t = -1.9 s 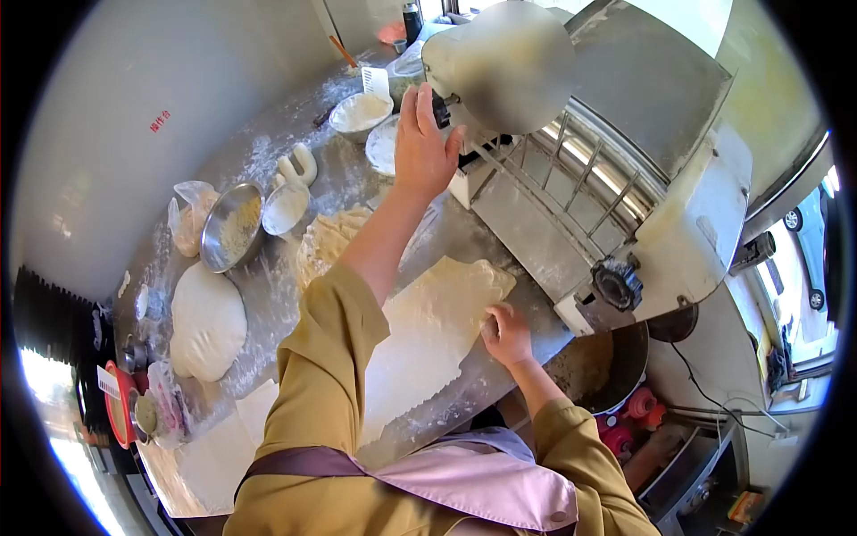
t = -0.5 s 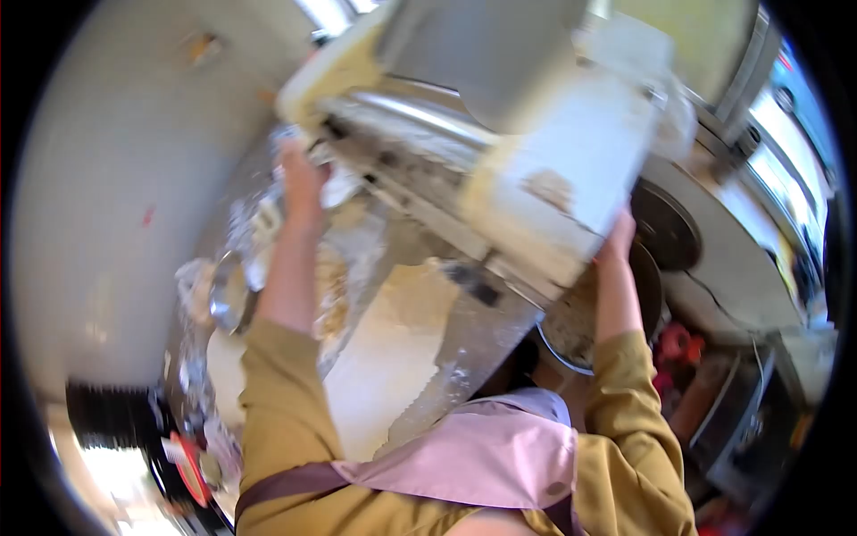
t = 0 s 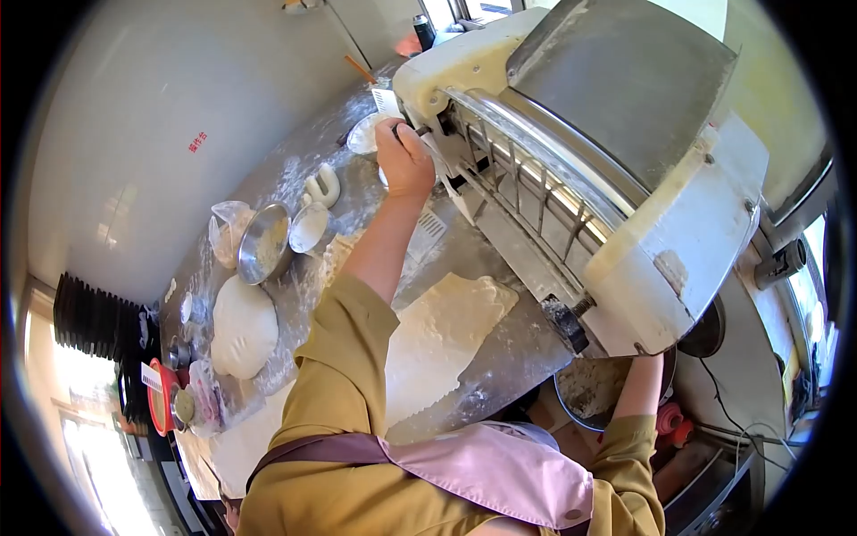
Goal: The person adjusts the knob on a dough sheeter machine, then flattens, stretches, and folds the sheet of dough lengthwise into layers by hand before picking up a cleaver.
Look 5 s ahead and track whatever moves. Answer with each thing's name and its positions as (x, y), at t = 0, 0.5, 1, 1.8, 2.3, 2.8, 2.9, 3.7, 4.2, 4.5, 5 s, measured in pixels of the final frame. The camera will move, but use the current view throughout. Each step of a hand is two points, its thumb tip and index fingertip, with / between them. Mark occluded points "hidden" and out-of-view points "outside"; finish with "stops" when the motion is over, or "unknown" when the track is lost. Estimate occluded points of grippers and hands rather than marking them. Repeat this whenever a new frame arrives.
left hand: (406, 126)/(400, 122) (412, 123)/(392, 113) (403, 121)/(416, 140) (396, 117)/(418, 133) (403, 119)/(401, 129) (399, 111)/(404, 132) (417, 131)/(391, 115) (420, 133)/(398, 120) (403, 113)/(418, 135) (408, 122)/(406, 131) (409, 134)/(380, 126)
right hand: (671, 292)/(669, 284) (522, 379)/(525, 376) (489, 340)/(494, 339) stops

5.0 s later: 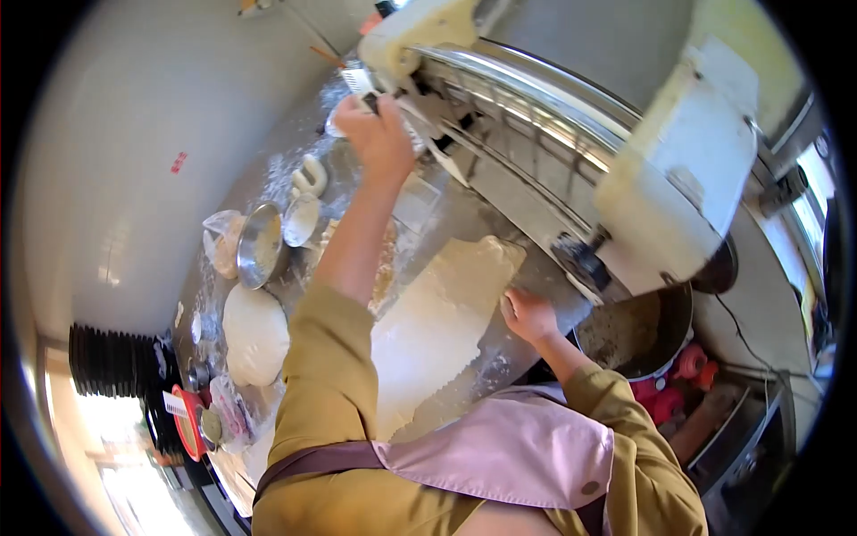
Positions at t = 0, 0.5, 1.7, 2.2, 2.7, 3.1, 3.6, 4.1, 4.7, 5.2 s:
black sheeter adjustment knob: (580, 261) (580, 263) (578, 247) (566, 239) (569, 242) (563, 235) (572, 243) (566, 229) (558, 215) (580, 224)
left hand: (384, 99)/(353, 97) (621, 269)/(579, 227) (612, 264)/(567, 225) (603, 255)/(537, 223) (549, 213)/(585, 255) (598, 244)/(557, 226) (615, 265)/(572, 229) (612, 258)/(549, 220) (581, 236)/(560, 237) (557, 232)/(588, 259)
right hand: (504, 300)/(510, 298) (501, 305)/(502, 294) (506, 312)/(506, 296) (505, 323)/(499, 293) (508, 327)/(505, 310) (504, 331)/(499, 299) (503, 332)/(497, 295) (501, 341)/(495, 301) (503, 330)/(498, 300) (507, 327)/(500, 296)

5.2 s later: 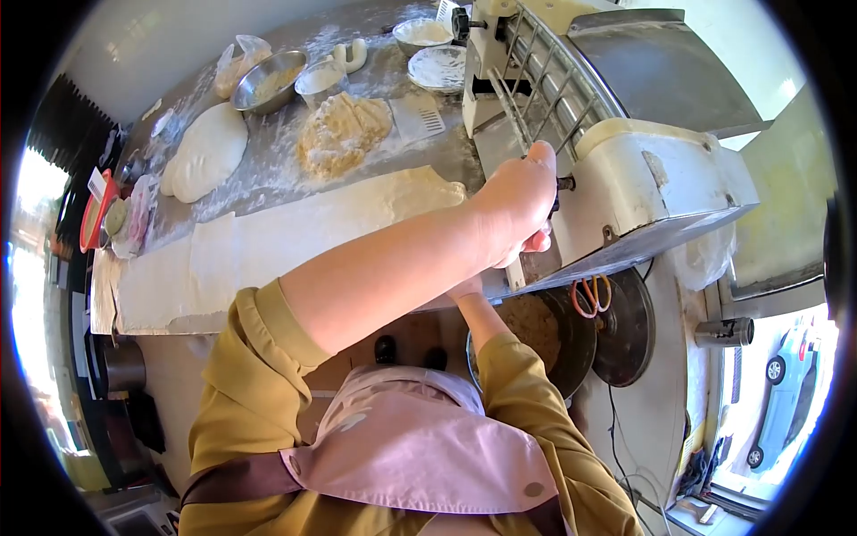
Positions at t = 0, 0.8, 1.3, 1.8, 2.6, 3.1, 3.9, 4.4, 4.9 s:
black sheeter adjustment knob: (550, 194) (547, 183) (539, 166) (545, 175) (524, 183) (537, 175) (507, 182) stops
long sheet of dough: (274, 247) (274, 247) (274, 247) (274, 247) (274, 247) (274, 247) (237, 266) (252, 269) (181, 258)
left hand: (538, 156)/(549, 196) (571, 201)/(543, 157) (573, 173)/(534, 178) (569, 214)/(546, 159) (552, 236)/(537, 151) (562, 183)/(543, 156) (232, 295)/(228, 294) (208, 283)/(203, 271) (227, 219)/(241, 209)
right hand: (427, 264)/(438, 235) (428, 260)/(437, 234) (432, 259)/(440, 245) (434, 258)/(445, 247) (427, 261)/(443, 239) (431, 257)/(441, 242) (454, 226)/(483, 221) (460, 214)/(480, 223) (248, 187)/(269, 177)

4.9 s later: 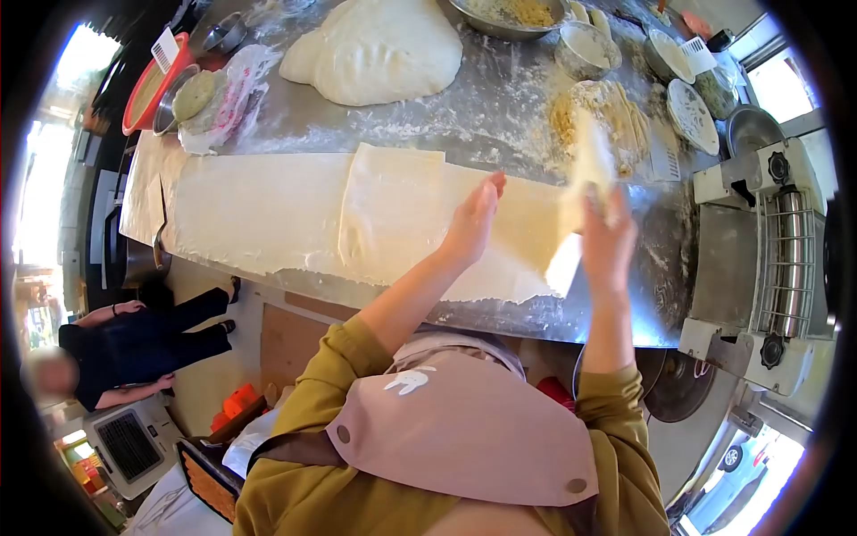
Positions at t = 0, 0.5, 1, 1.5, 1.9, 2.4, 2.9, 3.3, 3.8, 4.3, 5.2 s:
long sheet of dough: (388, 221) (354, 217) (321, 211) (314, 219) (287, 211) (255, 164) (258, 198) (339, 217) (333, 223) (331, 223) (344, 234)
left hand: (490, 188)/(496, 173) (333, 177)/(354, 158) (190, 178)/(205, 163) (174, 195)/(187, 181) (136, 187)/(148, 166) (76, 182)/(83, 165) (94, 174)/(99, 163) (171, 186)/(186, 172) (170, 202)/(181, 185) (173, 187)/(171, 180) (190, 221)/(188, 214)
right hand: (587, 189)/(598, 182) (381, 209)/(382, 190) (416, 268)/(423, 266) (386, 247)/(392, 247) (258, 276)/(263, 277) (244, 206)/(247, 202) (347, 194)/(368, 179) (494, 244)/(491, 228) (508, 249)/(503, 234) (484, 255)/(488, 236) (378, 215)/(405, 202)

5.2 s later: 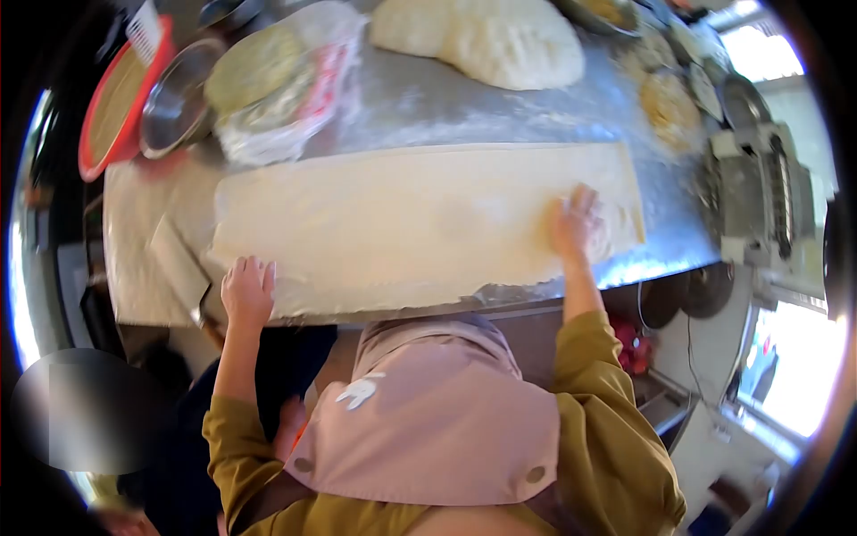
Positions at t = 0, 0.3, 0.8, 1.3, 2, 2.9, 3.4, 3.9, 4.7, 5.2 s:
long sheet of dough: (426, 225) (426, 225) (426, 225) (425, 248) (430, 254) (426, 222) stops
left hand: (275, 270)/(261, 260) (327, 237)/(317, 195) (447, 210)/(415, 174) (543, 171)/(535, 149) (535, 148)/(524, 145) (604, 255)/(615, 217) (599, 249)/(606, 200) (607, 246)/(611, 196) (503, 241)/(495, 194) (402, 247)/(385, 203)
right hand: (557, 203)/(576, 187) (557, 182)/(574, 159) (616, 203)/(630, 181) (593, 163)/(588, 135) (586, 147)/(588, 144) (662, 67)/(666, 59) (642, 42)/(641, 32) (647, 50)/(645, 36) (570, 165)/(590, 145) (568, 234)/(597, 219)

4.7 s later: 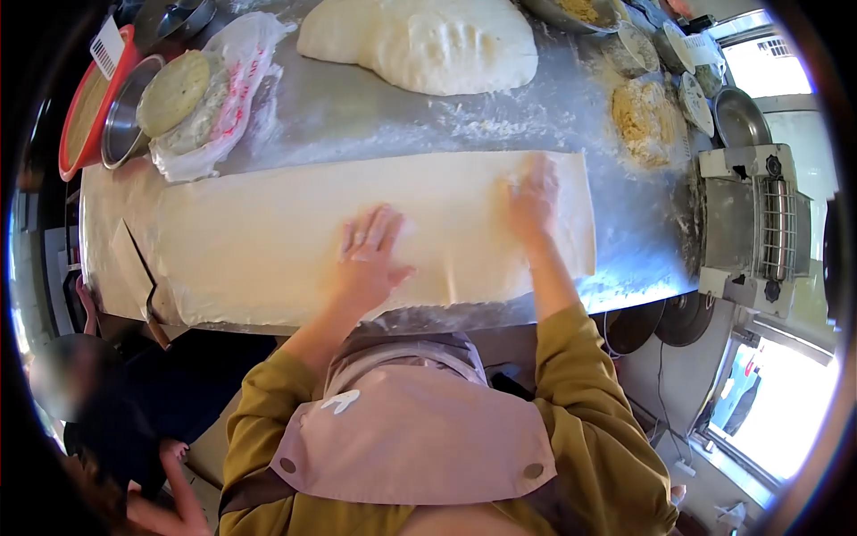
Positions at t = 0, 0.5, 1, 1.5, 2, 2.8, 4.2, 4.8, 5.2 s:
long sheet of dough: (382, 234) (382, 234) (382, 234) (382, 234) (382, 234) (382, 234) (382, 234) (435, 228) (420, 227)
left hand: (406, 267)/(397, 216) (305, 266)/(284, 223) (412, 262)/(399, 213) (423, 255)/(412, 205) (261, 222)/(242, 191) (234, 247)/(210, 212) (542, 294)/(559, 254) (527, 302)/(547, 280) (533, 235)/(533, 186)
right hand: (505, 181)/(534, 157) (495, 260)/(533, 244) (520, 253)/(556, 239) (539, 225)/(567, 202) (340, 258)/(339, 216) (338, 252)/(346, 215) (589, 242)/(602, 224) (598, 236)/(604, 239) (576, 171)/(587, 175)

